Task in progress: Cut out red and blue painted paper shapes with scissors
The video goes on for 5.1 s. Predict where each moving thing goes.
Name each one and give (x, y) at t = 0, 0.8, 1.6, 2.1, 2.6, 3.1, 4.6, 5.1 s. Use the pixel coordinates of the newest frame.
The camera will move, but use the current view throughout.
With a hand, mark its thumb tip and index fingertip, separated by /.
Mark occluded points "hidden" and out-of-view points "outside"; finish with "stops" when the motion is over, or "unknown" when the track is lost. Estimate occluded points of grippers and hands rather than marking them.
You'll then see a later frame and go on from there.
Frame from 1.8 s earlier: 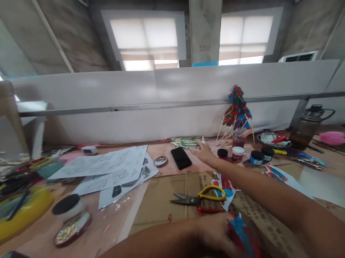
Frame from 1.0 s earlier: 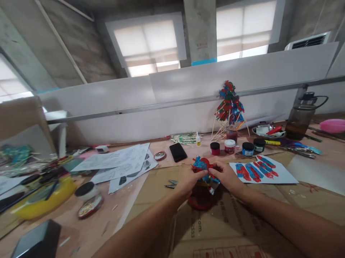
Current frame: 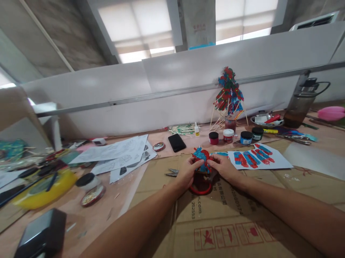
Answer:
red and blue painted cutout: (202, 156) (185, 147) (196, 156) (200, 159) (202, 160) stops
left hand: (206, 161)/(204, 159) (192, 150)/(186, 152) (206, 160)/(199, 159) (199, 152)/(193, 151) (204, 158)/(198, 152) (203, 159)/(198, 153) (206, 161)/(206, 160) (205, 161)/(205, 160)
right hand: (205, 161)/(203, 162) (204, 172)/(200, 171) (206, 158)/(208, 158) (209, 155)/(210, 157) (210, 157)/(210, 155) (206, 162)/(206, 156) stops

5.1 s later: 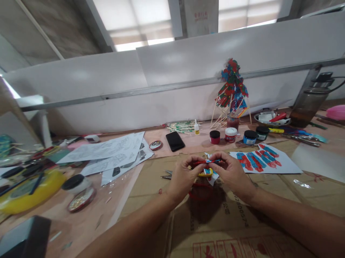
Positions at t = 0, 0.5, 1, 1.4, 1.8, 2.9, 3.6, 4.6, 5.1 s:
scissors with red and yellow handles: (196, 183) (196, 183) (188, 180) (192, 182) (195, 177) (212, 155) stops
red and blue painted cutout: (204, 163) (204, 163) (195, 152) (199, 157) (197, 161) (188, 155) stops
left hand: (206, 165)/(206, 163) (206, 164)/(206, 162) (197, 152)/(193, 151) (201, 156)/(200, 155) (198, 159)/(196, 156) (196, 160)/(194, 155) (196, 158)/(194, 155) stops
right hand: (209, 164)/(209, 161) (208, 165)/(210, 161) (197, 196)/(190, 187) (199, 188)/(191, 183) unknown

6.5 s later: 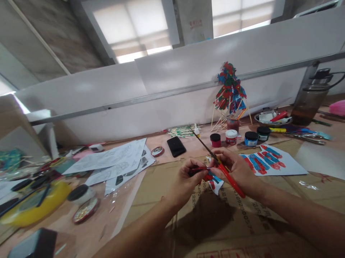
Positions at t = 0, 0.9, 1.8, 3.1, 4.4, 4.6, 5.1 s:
scissors with red and yellow handles: (215, 158) (218, 157) (214, 164) (214, 164) (213, 159) (214, 161) (222, 155)
red and blue painted cutout: (198, 170) (201, 171) (193, 165) (194, 169) (203, 172) (204, 174) (203, 167)
left hand: (209, 171)/(203, 170) (210, 171)/(207, 169) (201, 165)/(200, 166) (201, 164)/(199, 165) (207, 170)/(202, 169) (211, 173)/(205, 172) (213, 176)/(209, 171)
right hand: (210, 171)/(210, 155) (210, 169)/(212, 155) (225, 171)/(209, 162) (224, 171)/(207, 160) (210, 170)/(205, 158) (209, 173)/(204, 162) (211, 162)/(214, 149)

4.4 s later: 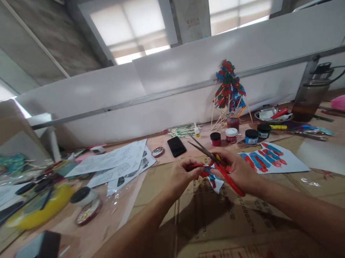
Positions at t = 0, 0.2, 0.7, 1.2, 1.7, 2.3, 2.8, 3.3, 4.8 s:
scissors with red and yellow handles: (213, 158) (214, 160) (222, 154) (214, 159) (211, 164) stops
red and blue painted cutout: (204, 171) (204, 173) (204, 167) (190, 162) (186, 161) stops
left hand: (207, 169)/(202, 168) (211, 172)/(206, 171) (214, 175)/(210, 170) (199, 162)/(194, 161) (199, 165)/(192, 166) (200, 166)/(193, 168) (199, 166)/(194, 166) (199, 166)/(191, 167) (200, 162)/(193, 166)
right hand: (210, 170)/(205, 158) (209, 173)/(204, 161) (212, 161)/(215, 148) (212, 170)/(205, 156) (220, 172)/(206, 162) (221, 172)/(206, 162) (221, 174)/(207, 163) (221, 174)/(207, 163) (218, 172)/(206, 164)

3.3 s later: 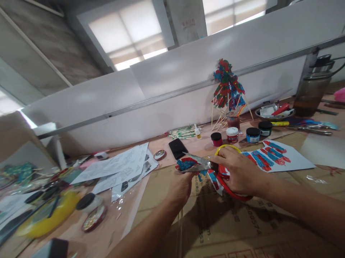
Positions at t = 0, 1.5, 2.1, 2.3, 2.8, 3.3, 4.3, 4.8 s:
red and blue painted cutout: (187, 164) (188, 163) (188, 164) (189, 166) (191, 168) (192, 167) (191, 168) (195, 171)
left hand: (200, 168)/(192, 169) (201, 164)/(193, 168) (191, 160)/(186, 160) (191, 160)/(186, 163) (194, 162)/(191, 162) (193, 162)/(190, 159) (193, 167)/(195, 163) (195, 164)/(193, 162)
right hand: (223, 174)/(208, 164) (220, 173)/(207, 165) (219, 171)/(208, 164) (218, 171)/(209, 164) (219, 171)/(209, 165) (217, 170)/(208, 164) (216, 173)/(204, 165) (219, 171)/(206, 162)

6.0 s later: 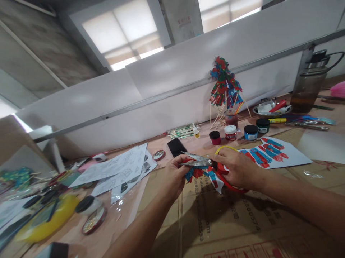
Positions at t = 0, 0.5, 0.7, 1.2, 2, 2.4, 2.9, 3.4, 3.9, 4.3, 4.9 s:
scissors with red and yellow handles: (212, 164) (211, 163) (211, 163) (211, 163) (218, 147) (214, 153) (217, 153) (219, 152) (210, 171) (207, 203) (209, 178)
red and blue painted cutout: (194, 171) (194, 170) (194, 170) (195, 170) (200, 170) (204, 176) (207, 174) (206, 171) (177, 168) (175, 172) (175, 171)
left hand: (196, 165)/(193, 163) (196, 164)/(192, 162) (195, 163)/(192, 161) (196, 162)/(192, 160) (200, 165)/(195, 159) (208, 172)/(204, 160) (211, 172)/(205, 169) (209, 171)/(201, 167) (178, 170)/(176, 165) (175, 169)/(174, 168) (177, 176)/(177, 165)
right hand: (217, 168)/(207, 163) (215, 169)/(208, 165) (215, 169)/(208, 165) (216, 168)/(210, 165) (211, 155)/(206, 150) (208, 170)/(204, 155) (208, 162)/(205, 156) (209, 163)/(210, 150) (211, 182)/(206, 173) (213, 218)/(213, 209) (205, 190)/(204, 182)

